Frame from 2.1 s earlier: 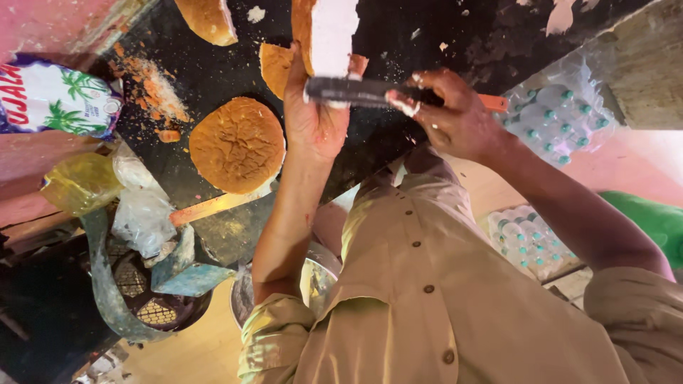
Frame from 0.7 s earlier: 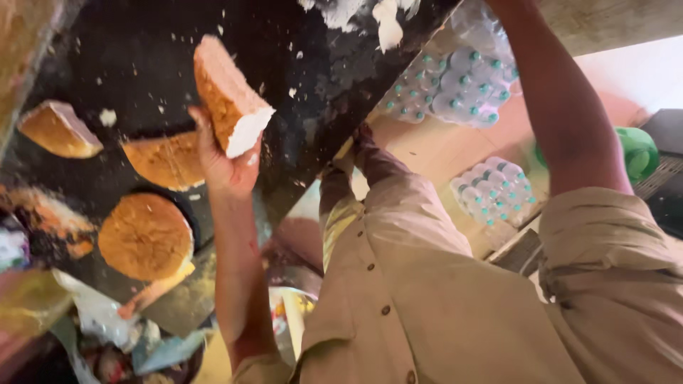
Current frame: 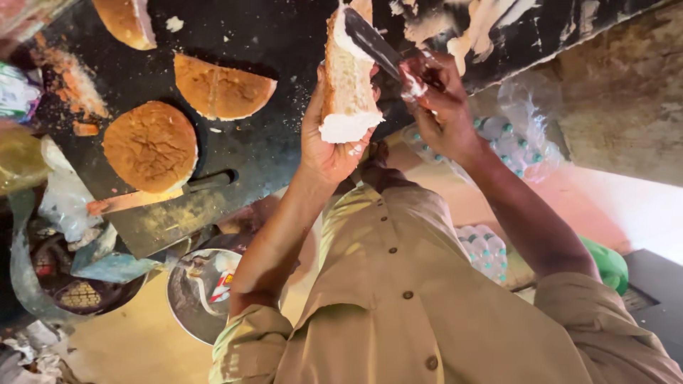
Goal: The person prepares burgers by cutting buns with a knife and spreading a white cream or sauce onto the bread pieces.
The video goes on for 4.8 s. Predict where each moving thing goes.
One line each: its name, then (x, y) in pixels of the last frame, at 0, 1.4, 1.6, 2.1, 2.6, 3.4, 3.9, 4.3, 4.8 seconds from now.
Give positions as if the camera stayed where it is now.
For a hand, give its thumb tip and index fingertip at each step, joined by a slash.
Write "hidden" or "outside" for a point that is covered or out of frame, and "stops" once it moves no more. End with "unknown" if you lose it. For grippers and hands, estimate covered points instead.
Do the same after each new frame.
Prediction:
serrated knife with orange handle: (397, 64) (407, 24) (388, 86) (387, 23) (361, 86) (509, 107) (492, 93) (479, 82) (462, 68)
quarter bun piece: (349, 73) (315, 68) (303, 60) (303, 62) (294, 42) outside (208, 1) stops
quarter bun piece: (196, 84) (196, 84) (196, 84) (196, 84) (196, 84) (196, 84) (249, 74) (283, 67) (429, 44)
left hand: (315, 80)/(355, 66) (271, 69)/(307, 56) (261, 64)/(293, 46) (253, 62)/(287, 48) (244, 46)/(276, 30) outside (249, 83)/(223, 74) (236, 77)/(245, 59) (352, 63)/(375, 46)
right hand: (407, 99)/(409, 98) (426, 49)/(410, 29) (412, 107)/(403, 110) (415, 57)/(400, 38) (380, 101)/(356, 92) (497, 147)/(501, 137) unknown

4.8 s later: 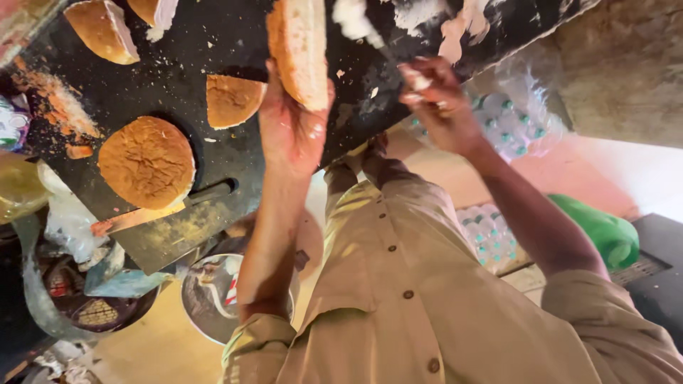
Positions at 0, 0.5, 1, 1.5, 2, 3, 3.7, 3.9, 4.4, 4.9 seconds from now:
serrated knife with orange handle: (393, 59) (344, 86) (320, 116) (301, 87) (295, 58) hidden (311, 115) (296, 107) (230, 105) (226, 85)
quarter bun piece: (299, 51) (99, 152) (110, 153) (130, 139) (170, 119) (278, 93) (229, 143) (200, 153) (91, 182) (85, 184)
left hand: (269, 70)/(288, 50) (199, 102)/(206, 83) (192, 100)/(204, 81) (196, 103)/(205, 84) (210, 95)/(219, 76) (236, 93)/(266, 75) (237, 115)/(269, 93) (212, 123)/(244, 98) (121, 132)/(156, 104) (116, 139)/(152, 110)
right hand: (412, 96)/(408, 71) (367, 98)/(352, 91) (346, 126)/(332, 124) (330, 114)/(317, 110) (329, 86)/(309, 75) (548, 40)/(556, 31) (333, 131)/(333, 132) (325, 125)/(306, 119) (271, 126)/(256, 125) (263, 102)/(237, 103)

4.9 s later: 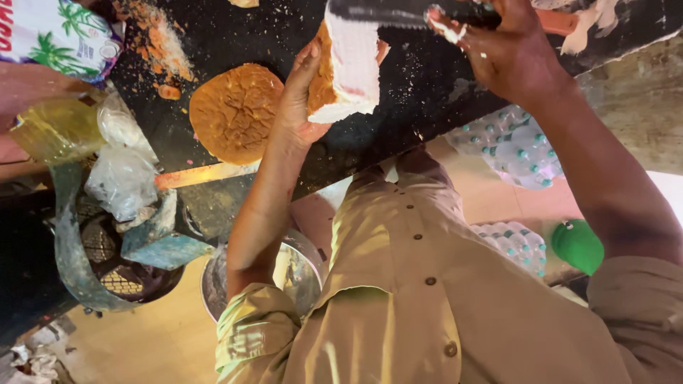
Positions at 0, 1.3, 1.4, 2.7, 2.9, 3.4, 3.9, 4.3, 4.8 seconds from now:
serrated knife with orange handle: (438, 13) (445, 30) (444, 30) hidden hidden hidden hidden (558, 72) (493, 60)
quarter bun piece: (345, 66) (370, 42) (369, 40) outside stops
quarter bun piece: (382, 50) (382, 50) (382, 50) (382, 50) (382, 50) (372, 48) (550, 1) outside outside
left hand: (313, 49)/(345, 29) (335, 10)/(356, 5) (336, 9)/(356, 4) (323, 69)/(297, 59) (334, 105)/(336, 105) (324, 55)/(307, 62) (412, 32)/(420, 21) (456, 5)/(483, 1) (397, 16)/(419, 1)
right hand: (466, 39)/(447, 33) (458, 59)/(446, 45) (455, 62)/(444, 46) (628, 102)/(632, 99) unknown

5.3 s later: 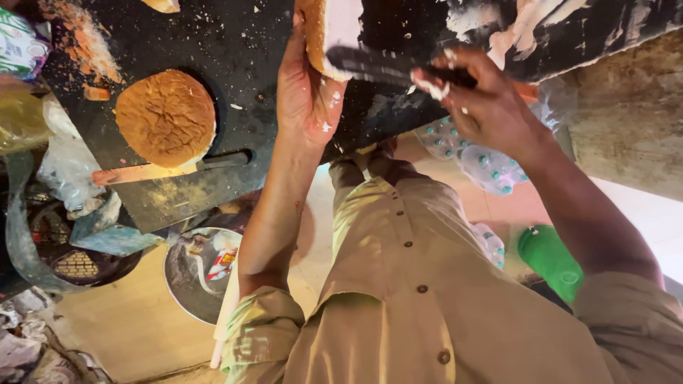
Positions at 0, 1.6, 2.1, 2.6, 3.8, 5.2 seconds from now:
serrated knife with orange handle: (422, 75) hidden (554, 65) (479, 59) (434, 104) (445, 74)
quarter bun piece: (331, 37) (443, 7) (450, 15) (418, 34) (401, 11) (413, 58)
left hand: (297, 22)/(315, 5) (320, 9)/outside (325, 10)/(357, 3) (351, 11)/(384, 1) outside (353, 38)/(399, 49)
right hand: (444, 93)/(434, 87) (580, 67)/(580, 66) (571, 107)/(565, 88) (488, 84)/(483, 83) (448, 120)/(435, 110) (450, 99)/(450, 101)

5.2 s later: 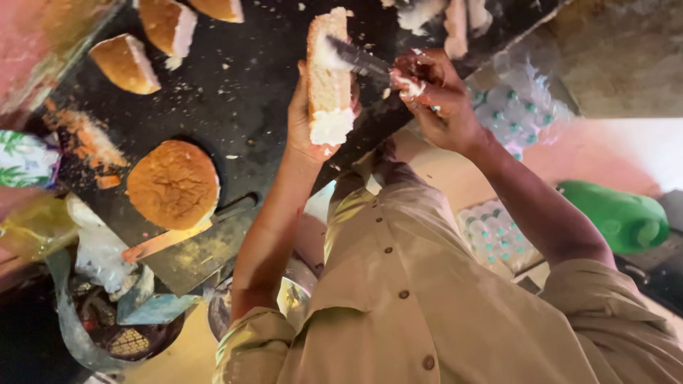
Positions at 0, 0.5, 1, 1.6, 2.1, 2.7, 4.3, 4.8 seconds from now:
serrated knife with orange handle: (390, 73) (312, 81) (285, 93) (464, 50) (433, 57) (385, 67) hidden (370, 65)
quarter bun piece: (331, 77) (246, 101) (231, 119) (236, 107) (269, 105) (295, 105) (273, 108) (284, 110)
left hand: (296, 66)/(342, 61) (192, 97)/(234, 82) (176, 117)/(206, 98) (197, 99)/(240, 80) (234, 94)/(275, 75) (258, 93)/(284, 74) (239, 100)/(269, 84) (246, 101)/(272, 85)
right hand: (403, 95)/(402, 97) (348, 100)/(320, 89) (307, 106)/(267, 113) (460, 74)/(456, 68) unknown

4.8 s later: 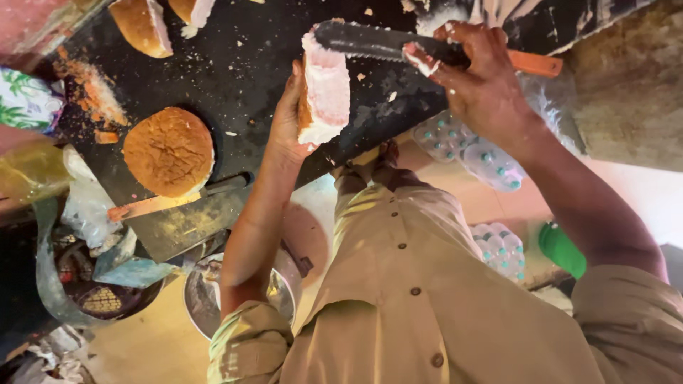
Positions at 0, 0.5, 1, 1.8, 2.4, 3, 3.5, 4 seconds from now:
serrated knife with orange handle: (432, 50) (403, 81) (390, 18) (360, 116) (428, 81) (515, 166) hidden hidden
quarter bun piece: (324, 85) (308, 66) (304, 70) (264, 79) (126, 74) (151, 75) (183, 92) (183, 92)
left hand: (294, 66)/(321, 55) (270, 59)/(295, 48) (259, 53)/(298, 41) (215, 66)/(249, 52) (106, 76)/(102, 80) (178, 79)/(138, 67) (353, 120)/(336, 95) (359, 121)/(341, 97)
right hand: (441, 74)/(411, 59) (422, 98)/(403, 94) (406, 41)/(375, 27) (366, 127)/(353, 122) (435, 113)/(435, 110) (533, 128)/(530, 128) (597, 126)/(591, 135) (621, 117)/(629, 106)

